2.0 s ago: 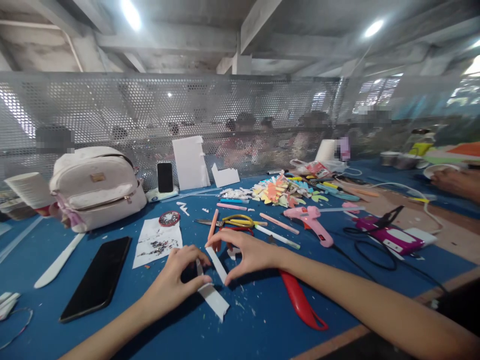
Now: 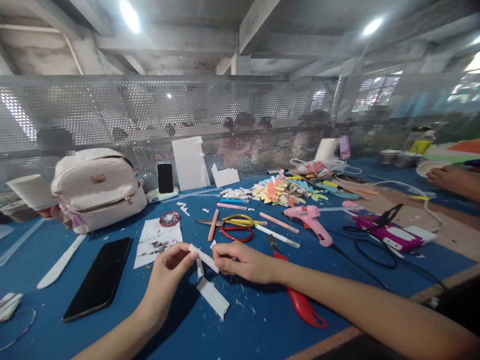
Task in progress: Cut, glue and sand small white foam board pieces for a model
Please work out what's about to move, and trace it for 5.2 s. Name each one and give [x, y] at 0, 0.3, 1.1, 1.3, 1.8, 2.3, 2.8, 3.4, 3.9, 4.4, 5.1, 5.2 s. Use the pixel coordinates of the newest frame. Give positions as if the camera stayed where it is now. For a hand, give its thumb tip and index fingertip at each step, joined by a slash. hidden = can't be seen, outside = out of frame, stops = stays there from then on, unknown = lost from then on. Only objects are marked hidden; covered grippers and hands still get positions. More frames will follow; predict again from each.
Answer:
narrow white foam board strip: [204, 258] [209, 264] [214, 256] [213, 257] [212, 252] [200, 246] [210, 251] [223, 281] stops
white foam board strip: [211, 301] [211, 301] [211, 301] [211, 301] [211, 301] [211, 301] [211, 301] [211, 289] [215, 279] [205, 253] stops
white foam board strip: [216, 295] [216, 295] [216, 295] [216, 295] [216, 295] [216, 295] [216, 295] [214, 284] [217, 273] [204, 247] [210, 256] [210, 256]
left hand: [199, 249]/[196, 255] [204, 254]/[199, 260] [211, 261]/[205, 264] [213, 264]/[204, 269] [207, 258]/[202, 263] [196, 245]/[194, 248] [203, 252]/[201, 246] [206, 290]/[207, 271] [201, 278]/[204, 272] [198, 256]/[196, 248] [206, 264]/[207, 258] [206, 261]/[207, 255]
right hand: [212, 263]/[225, 271] [215, 252]/[228, 261] [210, 264]/[214, 273] [210, 267]/[216, 278] [219, 232]/[223, 246] unknown

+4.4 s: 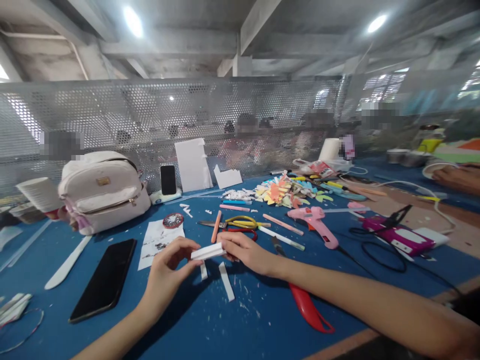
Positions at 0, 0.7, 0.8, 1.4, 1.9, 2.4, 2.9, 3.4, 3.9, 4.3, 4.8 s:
white foam board strip: [209, 255] [210, 255] [210, 254] [210, 254] [208, 253] [212, 254] [200, 244] [198, 246] [198, 251] [201, 252] [205, 258]
white foam board strip: [207, 249] [213, 259] [213, 259] [214, 258] [212, 257] [213, 263] [218, 251] [212, 268] [212, 253] stops
left hand: [201, 258]/[200, 251] [210, 266]/[210, 261] [209, 264]/[210, 257] [210, 259]/[207, 263] [208, 259]/[205, 264] [211, 261]/[211, 263] [203, 250]/[205, 255] [205, 254]/[200, 259] [205, 258]/[199, 263] [208, 260]/[203, 266] [213, 265]/[203, 269]
right hand: [217, 241]/[226, 255] [216, 244]/[223, 257] [216, 243]/[224, 257] [219, 237]/[229, 254] [222, 232]/[223, 250] [214, 247]/[219, 247] [221, 232]/[226, 240] [214, 249]/[218, 252] [219, 239]/[215, 241] [212, 266]/[212, 261] [213, 263]/[215, 266]

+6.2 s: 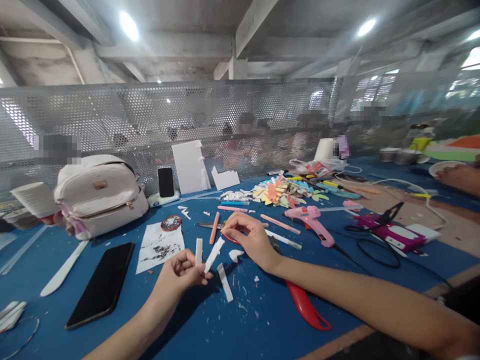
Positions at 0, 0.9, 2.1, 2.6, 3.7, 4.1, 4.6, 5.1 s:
white foam board strip: [199, 253] [195, 249] [200, 254] [194, 250] [198, 250] [202, 252] [201, 260] [199, 326]
white foam board strip: [214, 255] [211, 255] [215, 255] [208, 248] [221, 242] [220, 251] [219, 247] [219, 271]
left hand: [204, 262]/[199, 270] [202, 259]/[201, 265] [206, 263]/[201, 270] [201, 256]/[193, 264] [204, 258]/[201, 256] [206, 260]/[203, 257] [205, 261]/[206, 257] [193, 307]/[204, 306]
right hand: [222, 229]/[224, 237] [219, 237]/[219, 241] [235, 220]/[235, 217] [227, 183]/[227, 181] [215, 237]/[210, 240] [212, 253]/[209, 255] [215, 245]/[211, 251] [225, 286]/[211, 293]

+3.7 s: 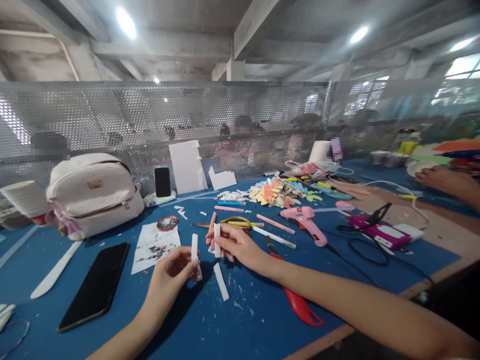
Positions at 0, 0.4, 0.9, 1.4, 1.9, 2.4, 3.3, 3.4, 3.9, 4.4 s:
white foam board strip: [194, 249] [198, 251] [198, 260] [195, 324] [200, 304] [204, 309] [214, 310] [215, 310] [220, 310] [220, 310]
white foam board strip: [217, 241] [217, 250] [216, 246] [216, 270] [215, 297] [212, 299] [213, 317] [216, 317] [229, 281] [236, 288]
left hand: [200, 257]/[198, 256] [203, 259]/[200, 256] [202, 260]/[203, 256] [190, 305]/[200, 305] [192, 309]/[194, 282] [204, 315]/[201, 293] [198, 294]/[204, 291] [200, 293]/[205, 290] [217, 259]/[211, 266] [235, 251]/[228, 280]
right hand: [212, 236]/[207, 239] [209, 252]/[206, 254] [211, 245]/[207, 250] [221, 285]/[207, 291] [218, 319]/[203, 277] [215, 314]/[209, 289] [215, 331]/[205, 293] [218, 339]/[206, 289] [231, 274]/[231, 281] [241, 284]/[244, 291]

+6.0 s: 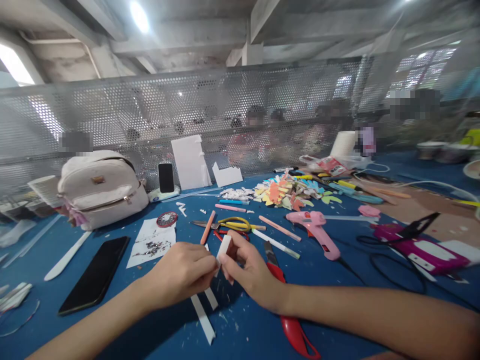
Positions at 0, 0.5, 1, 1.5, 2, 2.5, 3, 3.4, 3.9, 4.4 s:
narrow white foam board strip: [211, 297] [211, 297] [211, 297] [211, 297] [211, 297] [211, 297] [211, 297] [211, 297] [211, 297] [199, 295]
white foam board strip: [223, 250] [221, 254] [219, 251] [213, 252] [196, 303] [205, 321] [207, 319] [203, 321] stops
tapered white foam board strip: [187, 265] [187, 265] [187, 265] [187, 265] [179, 275] [175, 313] [178, 324] [173, 314] [168, 321] [163, 328]
left hand: [214, 263]/[206, 279] [230, 192]/[227, 188] [239, 185]/[237, 179] [189, 248]/[198, 235] [176, 289]/[183, 250] [178, 347]/[181, 269] [179, 352]/[186, 309] [169, 325]/[186, 282] [158, 313]/[185, 302] [152, 319]/[177, 297]
right hand: [215, 253]/[223, 256] [217, 248]/[223, 253] [215, 245]/[220, 250] [209, 253]/[213, 254] [195, 328]/[202, 327] [200, 347]/[188, 301] [194, 351]/[190, 295] [192, 344]/[191, 290] [209, 312]/[195, 277] [213, 331]/[195, 280]

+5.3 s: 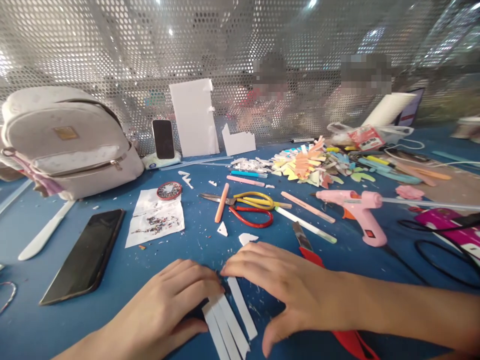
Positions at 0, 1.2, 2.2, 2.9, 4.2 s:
narrow white foam board strip: [242, 307] [235, 304] [230, 299] [237, 298] [234, 293]
white foam board strip: [226, 329] [228, 327] [229, 329] [232, 321] [232, 321]
white foam board strip: [235, 324] [235, 319] [237, 321] [241, 311] [234, 308]
tapered white foam board strip: [215, 333] [221, 338] [221, 341] [226, 332] [230, 335]
left hand: [215, 324]/[226, 295] [211, 324]/[225, 302] [211, 335]/[224, 310] [213, 321]/[220, 306] unknown
right hand: [253, 351]/[222, 279] [244, 328]/[235, 302] outside/[225, 312] [240, 334]/[226, 297] outside/[214, 251]

